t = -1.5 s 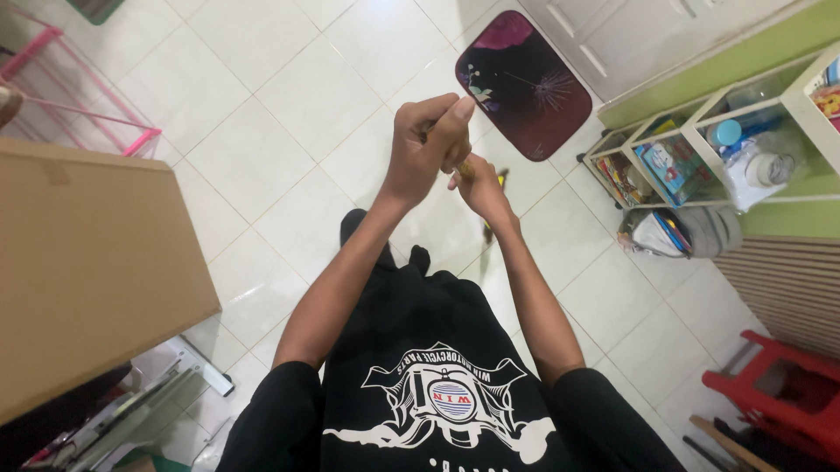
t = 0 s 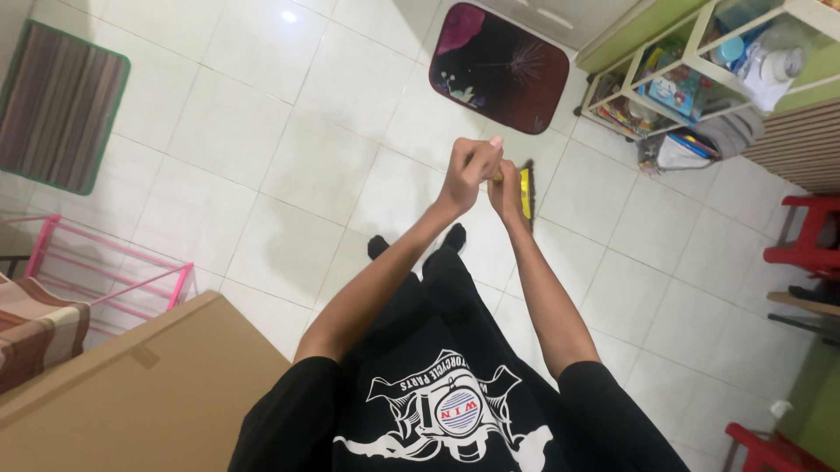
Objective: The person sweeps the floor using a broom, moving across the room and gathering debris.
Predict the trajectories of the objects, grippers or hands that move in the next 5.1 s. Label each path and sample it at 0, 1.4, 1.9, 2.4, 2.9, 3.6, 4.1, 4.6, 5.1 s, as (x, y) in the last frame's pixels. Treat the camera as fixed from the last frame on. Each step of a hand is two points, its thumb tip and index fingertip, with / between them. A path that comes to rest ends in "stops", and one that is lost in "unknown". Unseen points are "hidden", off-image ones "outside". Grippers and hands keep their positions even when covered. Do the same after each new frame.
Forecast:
yellow broom with patterned handle: (522, 187) (423, 194) (440, 143) (372, 55) (414, 41) outside outside outside outside
left hand: (494, 141)/(475, 176) (363, 120)/(360, 175) (395, 72)/(373, 117) outside outside outside outside outside outside
right hand: (491, 172)/(491, 176) (424, 198)/(432, 188) (418, 151)/(416, 150) (384, 95)/(386, 91) (404, 70)/(403, 70) (375, 53)/(380, 45) outside/(346, 7) outside outside

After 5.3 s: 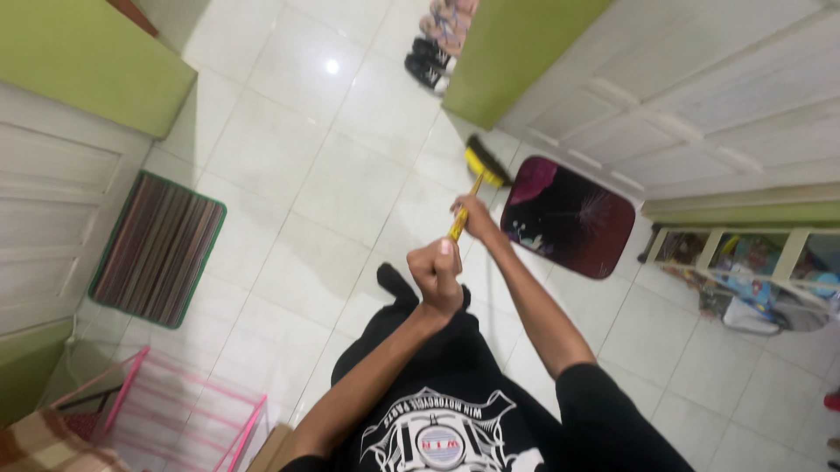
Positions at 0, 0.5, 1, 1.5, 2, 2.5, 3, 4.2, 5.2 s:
yellow broom with patterned handle: (463, 214) (437, 223) (436, 207) (418, 223) (413, 209) (387, 216) (434, 231) (496, 334) (538, 359)
left hand: (443, 242)/(446, 273) (406, 268)/(409, 297) (414, 237)/(422, 269) (375, 275)/(388, 306) (399, 243)/(405, 275) (386, 248)/(395, 281) (424, 282)/(416, 312) (502, 423)/(502, 445) (547, 405)/(533, 423)
right hand: (453, 205)/(452, 206) (435, 213)/(433, 215) (429, 202)/(429, 201) (423, 210)/(417, 207) (408, 207)/(410, 205) (396, 231)/(403, 234) (428, 218)/(431, 216) (472, 303)/(471, 299) (473, 317)/(473, 307)

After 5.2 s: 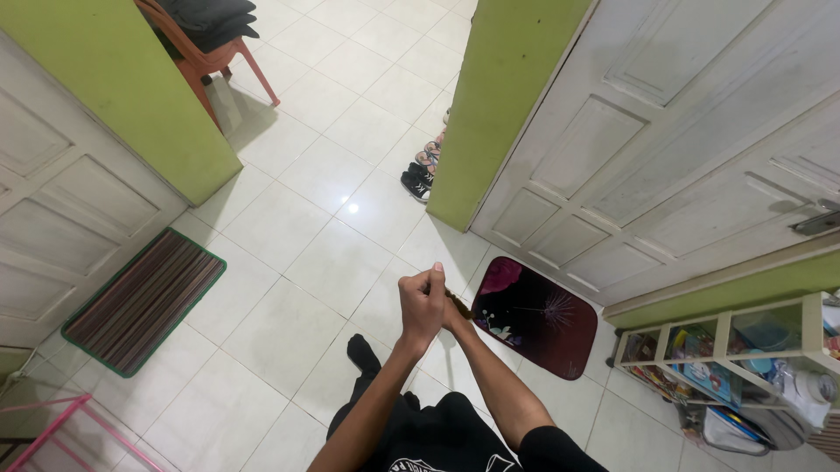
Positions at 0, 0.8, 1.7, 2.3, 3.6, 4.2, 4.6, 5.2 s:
yellow broom with patterned handle: (457, 304) (439, 338) (445, 327) (449, 320) (337, 220) (264, 146) (289, 154) (306, 172)
left hand: (438, 264)/(433, 297) (434, 251)/(433, 292) (423, 272)/(415, 302) (441, 262)/(421, 292) (297, 135)/(280, 162) (273, 88)/(252, 115) (224, 54)/(212, 87) (266, 66)/(255, 97)
right hand: (415, 301)/(418, 298) (425, 310)/(426, 303) (410, 307)/(412, 311) (440, 331)/(446, 329) (350, 248)/(354, 257) (291, 180)/(291, 183) (307, 193)/(313, 197) (311, 191)/(317, 193)

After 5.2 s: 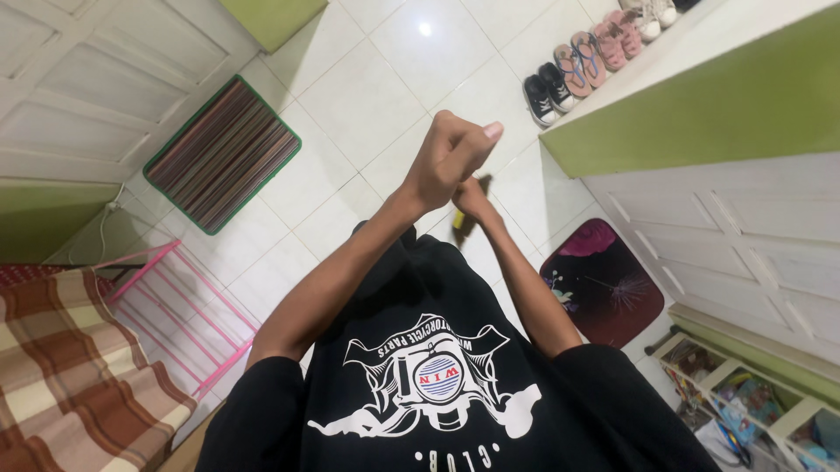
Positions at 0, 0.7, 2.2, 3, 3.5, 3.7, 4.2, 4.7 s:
yellow broom with patterned handle: (461, 212) (428, 154) outside outside (313, 0) outside outside (375, 184)
left hand: (489, 131)/(450, 172) (399, 64)/(409, 118) outside outside outside outside outside (349, 74)/(305, 81)
right hand: (441, 178)/(444, 173) (423, 161)/(431, 169) (336, 46)/(343, 56) outside (339, 59)/(347, 61) (329, 31)/(335, 34) outside (386, 207)/(393, 208)

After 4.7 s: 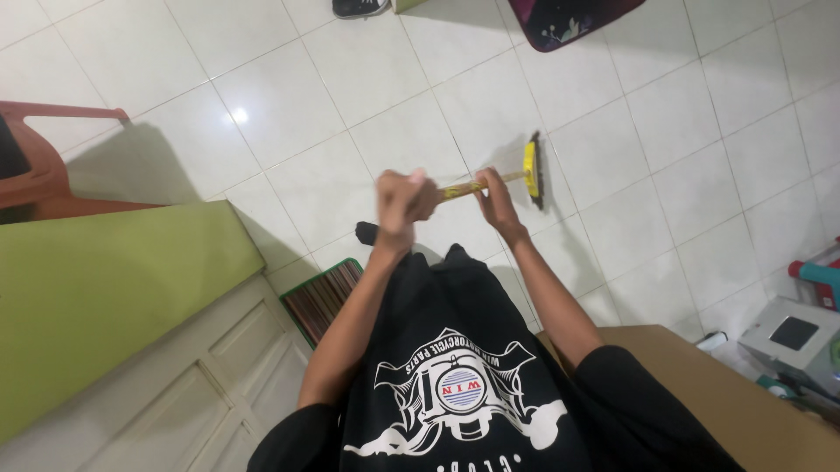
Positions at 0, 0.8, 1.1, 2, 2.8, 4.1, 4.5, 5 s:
yellow broom with patterned handle: (475, 186) (524, 256) (575, 299) (526, 264) (249, 233) (158, 262) (308, 184) (534, 157)
left hand: (416, 172)/(405, 217) (628, 334)/(586, 363) (630, 346)/(581, 371) (579, 288)/(534, 316) (245, 313)/(255, 349) (173, 235)/(191, 286) (170, 192)/(190, 249) (511, 92)/(466, 138)
right hand: (474, 186)/(479, 180) (463, 255)/(470, 257) (528, 280)/(534, 276) (477, 246)/(473, 244) (297, 234)/(313, 242) (201, 234)/(212, 237) (330, 184)/(329, 185) (519, 164)/(525, 164)

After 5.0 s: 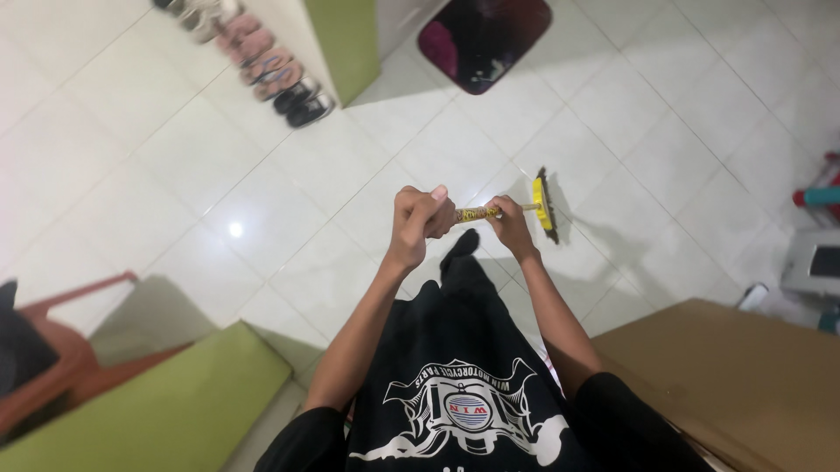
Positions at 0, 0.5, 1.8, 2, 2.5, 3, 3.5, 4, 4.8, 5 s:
yellow broom with patterned handle: (488, 212) (650, 164) outside outside outside outside outside outside outside outside
left hand: (437, 188)/(416, 231) (692, 66)/(648, 106) outside outside outside outside outside outside outside outside
right hand: (484, 213)/(489, 212) (598, 183)/(609, 184) outside outside outside outside outside outside outside outside

